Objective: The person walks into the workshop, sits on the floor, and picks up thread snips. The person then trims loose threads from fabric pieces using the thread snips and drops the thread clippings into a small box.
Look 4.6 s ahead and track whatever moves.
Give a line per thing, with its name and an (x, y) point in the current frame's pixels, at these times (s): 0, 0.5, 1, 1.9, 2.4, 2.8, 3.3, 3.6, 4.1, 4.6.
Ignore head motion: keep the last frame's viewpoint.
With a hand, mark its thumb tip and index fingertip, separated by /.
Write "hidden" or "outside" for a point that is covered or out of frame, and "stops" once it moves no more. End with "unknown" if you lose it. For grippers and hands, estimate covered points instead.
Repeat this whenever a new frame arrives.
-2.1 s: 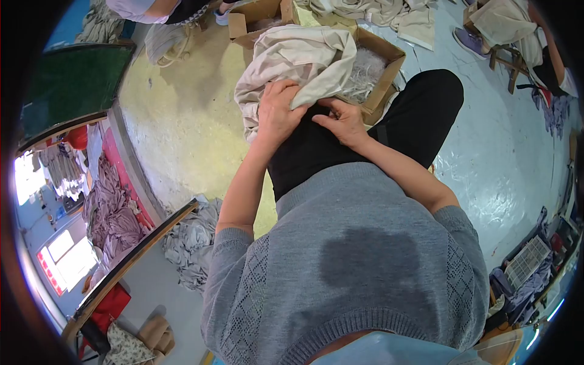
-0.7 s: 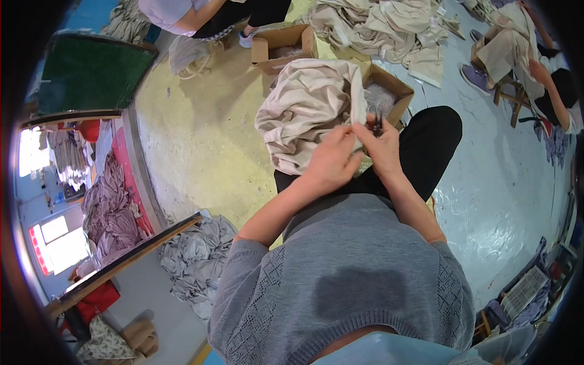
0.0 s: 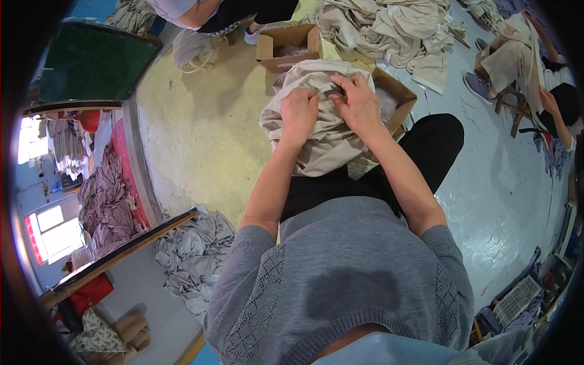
beige fabric piece with white strip: (321, 119) (320, 115) (322, 114) (318, 116) (316, 117) (317, 120) (319, 120) (326, 128) (308, 115) (312, 51)
black thread snips: (340, 91) (348, 93) (354, 104) (367, 117) (373, 123) (373, 123) (371, 124) (381, 128) (376, 140) (362, 142)
left hand: (317, 97)/(310, 92) (308, 110)/(306, 111) (311, 95)/(309, 98) (298, 35)/(294, 30) (278, 79)/(280, 84) (285, 79)/(283, 81) (302, 52)/(304, 58) (346, 65)/(347, 44) (293, 65)/(289, 61) outside
right hand: (337, 95)/(339, 84) (337, 89)/(339, 86) (342, 105)/(343, 106) (353, 117)/(355, 117) (358, 123)/(359, 123) (358, 124)/(358, 124) (357, 124)/(357, 124) (368, 126)/(366, 121) (359, 146)/(364, 140) (357, 117)/(351, 110)

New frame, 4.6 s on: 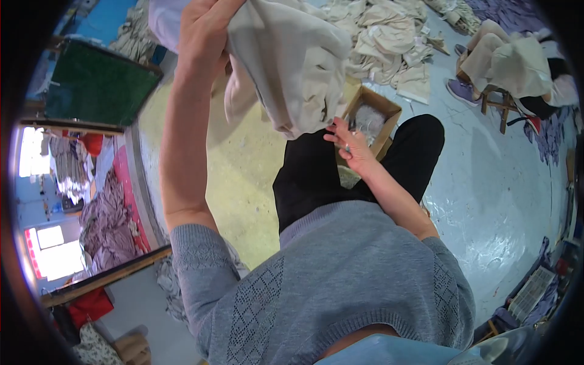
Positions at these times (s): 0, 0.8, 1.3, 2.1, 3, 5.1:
beige fabric piece with white strip: (290, 64) (364, 141) (361, 148) (340, 120) (341, 129) hidden
black thread snips: (348, 148) (452, 118) (438, 144) (410, 124) (438, 114) hidden
left hand: outside (288, 181)/(289, 162) (337, 125)/(338, 107) (300, 83)/(304, 67) (285, 104)/(286, 96) unknown
right hand: (340, 125)/(335, 121) (432, 127)/(434, 112) (430, 143)/(425, 143) (397, 124)/(402, 116) (420, 117)/(423, 108) unknown

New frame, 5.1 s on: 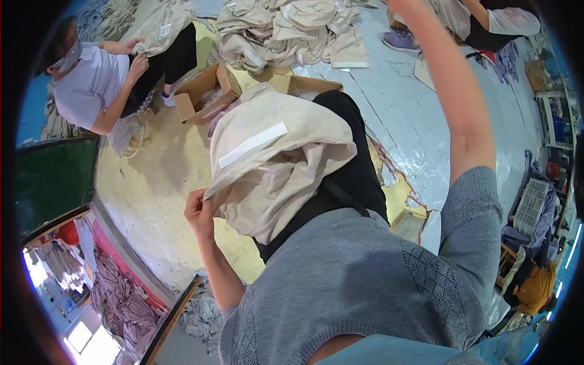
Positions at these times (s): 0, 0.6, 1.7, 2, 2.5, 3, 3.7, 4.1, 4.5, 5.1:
black thread snips: hidden (301, 59) (345, 138) (353, 145) (359, 155) (367, 126) (363, 100) (365, 102) (372, 104) (372, 116)

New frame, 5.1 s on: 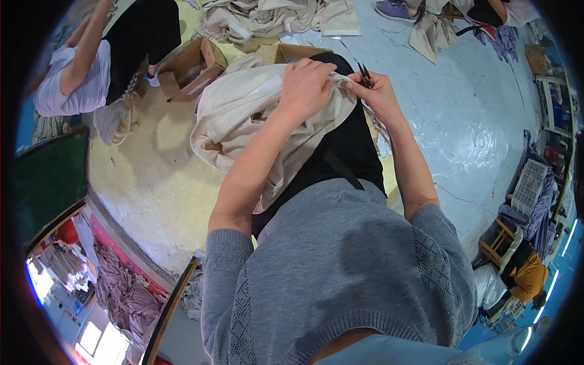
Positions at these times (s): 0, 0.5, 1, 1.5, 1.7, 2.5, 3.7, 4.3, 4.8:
beige fabric piece with white strip: (260, 119) (261, 126) (269, 127) (264, 126) (261, 124) (250, 145) (229, 137) (231, 141) (222, 81)
black thread snips: (365, 77) (374, 64) (364, 40) (356, 127) (330, 133) (327, 130) (275, 153) (279, 93) (273, 8)
left hand: (329, 80)/(330, 69) (323, 79)/(321, 85) (307, 66)/(307, 62) (232, 182)/(237, 193) (266, 193)/(260, 191) (214, 206)/(205, 181) (187, 159)/(189, 155) (201, 178)/(204, 170) (159, 160)/(160, 154)
right hand: (348, 86)/(346, 82) (357, 68)/(356, 71) (351, 43)/(354, 32) (342, 127)/(337, 123) (322, 137)/(319, 137) (306, 145)/(298, 139) (269, 159)/(271, 154) (271, 105)/(275, 104) (255, 3)/(252, 4)

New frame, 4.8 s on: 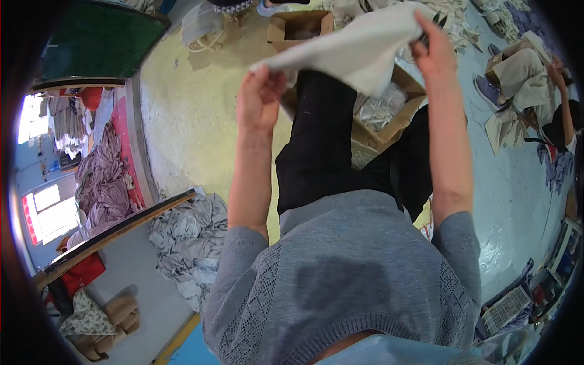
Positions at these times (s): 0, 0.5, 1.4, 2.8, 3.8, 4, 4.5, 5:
beige fabric piece with white strip: (356, 50) (334, 5) (384, 145) (379, 119) (392, 122) (397, 123) (386, 114) (390, 112)
black thread snips: (431, 29) (466, 76) (507, 182) (377, 153) (447, 142) (451, 145) (439, 163) (427, 161)
left hand: (263, 69)/(266, 66) outside (363, 201)/(358, 205) (364, 186)/(358, 186) (366, 186)/(380, 159) (374, 181)/(389, 156) (414, 175)/(427, 145) (413, 175)/(425, 143)

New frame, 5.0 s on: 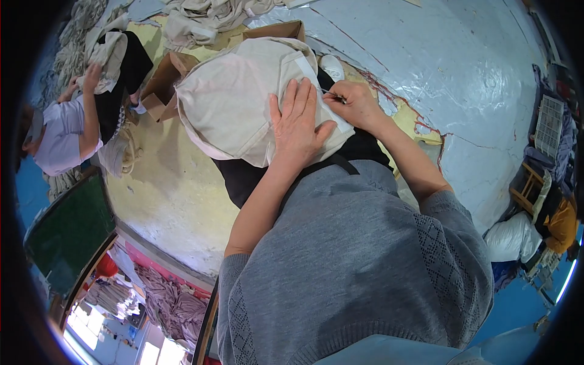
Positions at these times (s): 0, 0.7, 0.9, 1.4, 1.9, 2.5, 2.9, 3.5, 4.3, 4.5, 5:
beige fabric piece with white strip: (255, 99) (254, 99) (254, 99) (254, 99) (254, 101) (245, 97) (243, 96) (236, 102) stops
black thread snips: (335, 97) (361, 116) (352, 124) (365, 121) (371, 125) (296, 15) (292, 21) (294, 31) (291, 70) stops
right hand: (329, 101)/(330, 97) (350, 117)/(352, 115) (348, 128)/(347, 121) (354, 122)/(358, 118) (362, 128)/(366, 127) (299, 21)/(298, 18) (294, 27)/(286, 24) (290, 38)/(285, 35) (289, 76)/(288, 69) stops

